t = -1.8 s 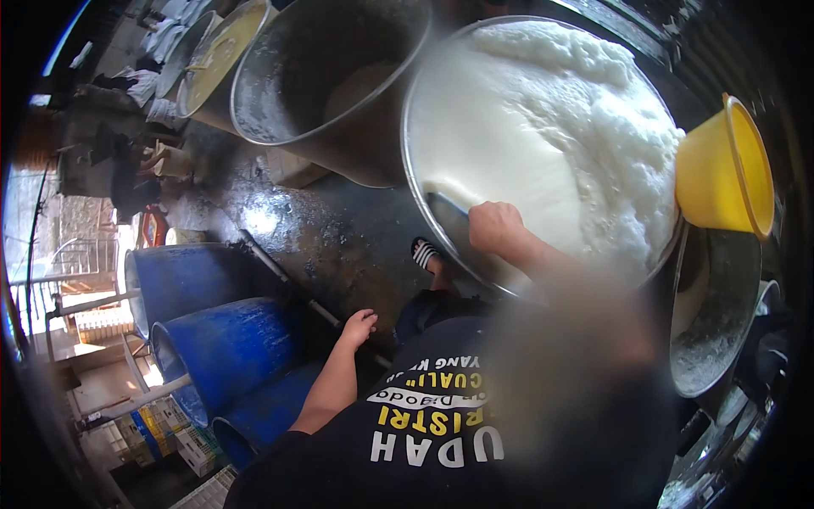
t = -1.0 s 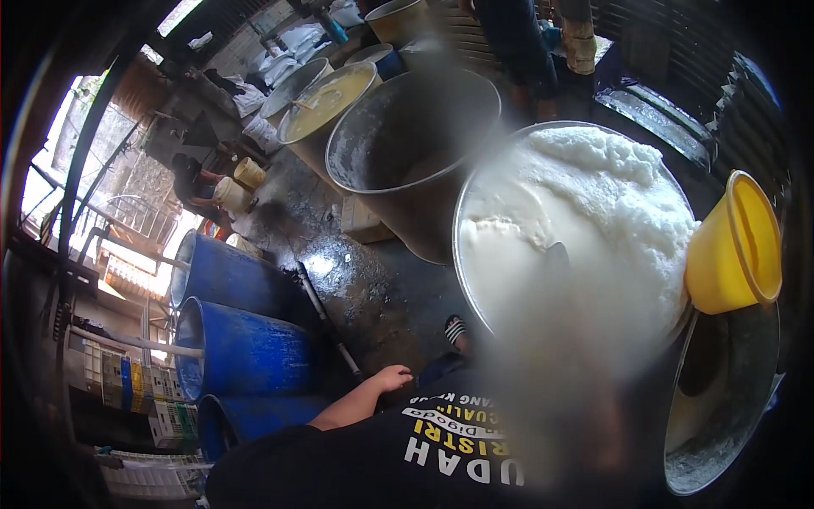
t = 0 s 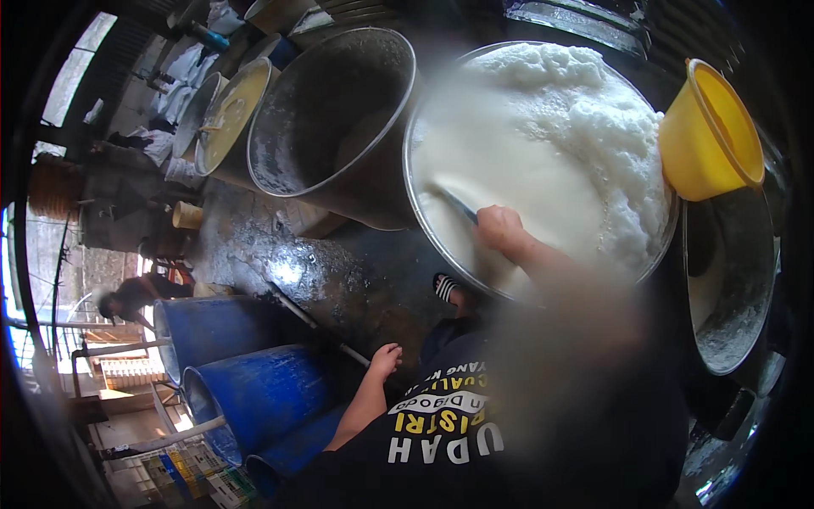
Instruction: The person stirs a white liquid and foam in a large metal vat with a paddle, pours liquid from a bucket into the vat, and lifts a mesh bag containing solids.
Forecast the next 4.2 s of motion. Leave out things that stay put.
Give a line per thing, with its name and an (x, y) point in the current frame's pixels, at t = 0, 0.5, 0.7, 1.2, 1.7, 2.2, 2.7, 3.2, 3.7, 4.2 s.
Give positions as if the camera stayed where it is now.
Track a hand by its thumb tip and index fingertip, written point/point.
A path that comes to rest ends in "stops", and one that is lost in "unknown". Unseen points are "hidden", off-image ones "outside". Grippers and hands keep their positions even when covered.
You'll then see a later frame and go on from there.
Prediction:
dark blue flat paddle: (466, 213) (541, 244) (562, 223) (470, 249) (503, 217) (580, 217) (454, 218) (497, 182) (582, 212) (450, 222)
left hand: (402, 349)/(400, 346) (432, 358)/(431, 352) (431, 357)/(430, 352) (413, 337)/(411, 333) (408, 361)/(407, 359) (431, 349)/(428, 344) (416, 353)/(416, 351) (403, 354)/(402, 352) (428, 354)/(427, 350) (416, 333)/(412, 328)
right hand: (485, 230)/(488, 229) (542, 244)/(552, 243) (574, 235)/(584, 237) (494, 253)/(495, 250) (508, 219)/(515, 216) (591, 222)/(601, 222) (486, 227)/(494, 227) (496, 179)/(507, 176) (589, 228)/(600, 234) (496, 244)/(511, 243)

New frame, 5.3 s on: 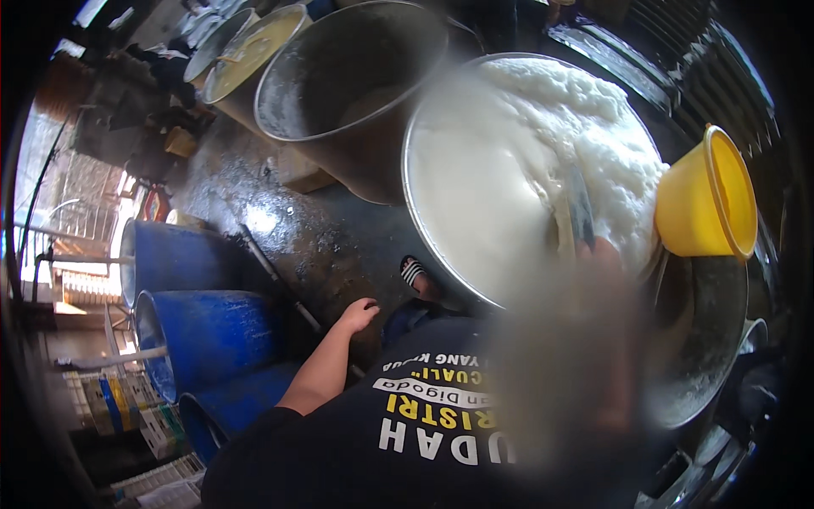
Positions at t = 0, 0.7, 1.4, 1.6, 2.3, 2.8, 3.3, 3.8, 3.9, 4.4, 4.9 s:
dark blue flat paddle: (579, 214) (454, 175) (564, 232) (599, 225) (453, 180) (540, 229) (542, 209) (444, 161) (449, 153) (522, 205) (586, 258)
left hand: (377, 310)/(375, 303) (352, 323)/(352, 320) (377, 311)/(374, 304) (378, 299)/(376, 291) (353, 297)/(354, 295) (381, 317)/(378, 311) (374, 300)/(371, 297) (355, 313)/(354, 312) (349, 311)/(349, 310) (369, 319)/(366, 313) (370, 311)/(364, 308)
right hand: (582, 243)/(589, 248) (470, 193)/(472, 193) (572, 243)/(581, 248) (599, 244)/(605, 250) (476, 205)/(474, 206) (550, 241)/(559, 247) (549, 240)/(555, 245) (461, 183)/(461, 185) (468, 176)/(467, 177) (528, 215)/(531, 216) (591, 261)/(595, 266)

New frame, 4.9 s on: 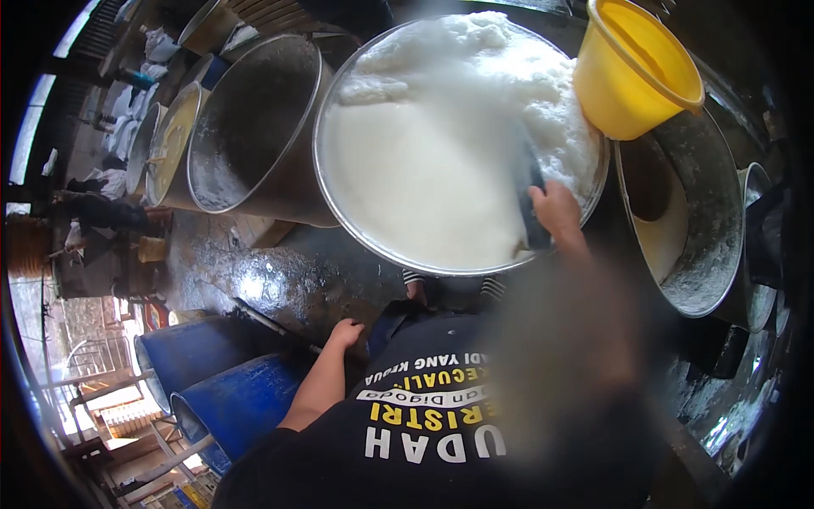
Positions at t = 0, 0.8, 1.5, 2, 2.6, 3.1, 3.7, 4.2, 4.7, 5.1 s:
dark blue flat paddle: (530, 188) (358, 176) (439, 167) (494, 185) (362, 204) (395, 171) (486, 189) (556, 274) (599, 318) (643, 344)
left hand: (363, 326)/(359, 325) (323, 300)/(326, 302) (329, 296)/(331, 299) (336, 273)/(337, 275) (328, 277)/(332, 278) (317, 298)/(320, 302) (326, 253)/(330, 252) (318, 252)/(323, 248) (372, 262)/(376, 259) (467, 297)/(469, 298)
right hand: (536, 188)/(544, 191) (377, 190)/(388, 190) (436, 169)/(455, 174) (497, 207)/(510, 215) (385, 216)/(397, 215) (405, 177)/(418, 177) (491, 208)/(501, 211) (574, 303)/(569, 294) (592, 365)/(591, 353) (624, 378)/(619, 393)

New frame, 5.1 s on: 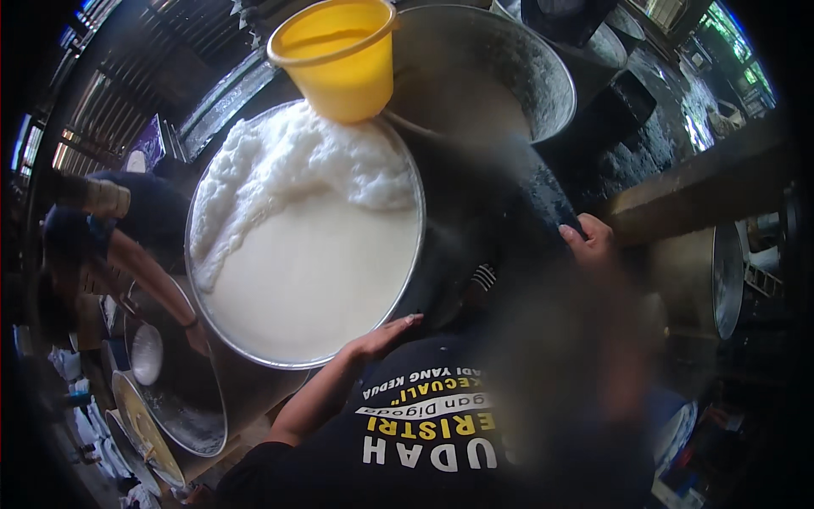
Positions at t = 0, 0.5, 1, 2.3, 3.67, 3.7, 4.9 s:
dark blue flat paddle: (547, 193) (573, 119) (597, 42) (714, 249) hidden hidden hidden
yellow plastic bucket: (336, 59) (358, 45) (506, 29) (742, 234) hidden hidden hidden
dark purple mesh straining bag: (562, 18) (562, 18) (562, 18) (572, 7) (579, 7) stops
left hand: (413, 319)/(418, 317) (362, 65)/(341, 34) (501, 61)/(498, 59) outside outside outside outside
right hand: (566, 226)/(576, 237) (605, 153)/(610, 155) (626, 70)/(626, 70) (723, 245)/(728, 248) (648, 27)/(644, 24) (642, 13)/(637, 11) outside

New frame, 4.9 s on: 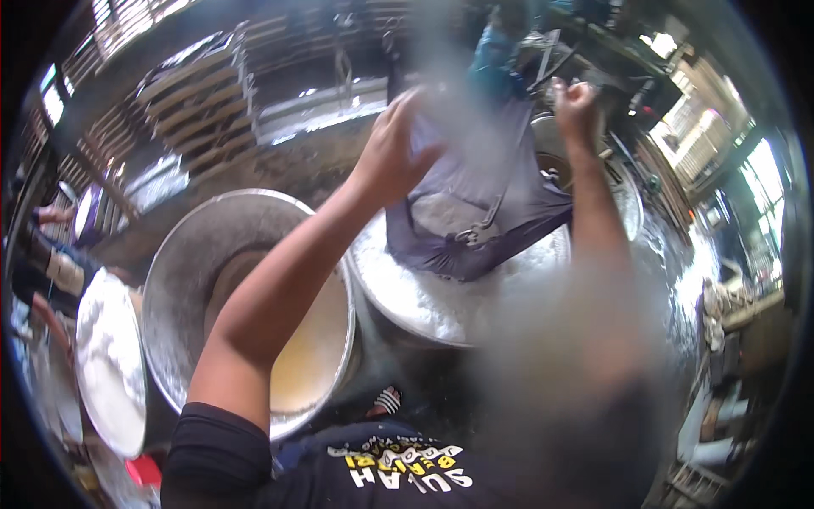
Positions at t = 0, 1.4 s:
dark purple mesh straining bag: (473, 204) (517, 229)
left hand: (436, 150)/(422, 98) (171, 459)/(166, 455)
right hand: (539, 76)/(557, 76) (631, 149)/(631, 172)

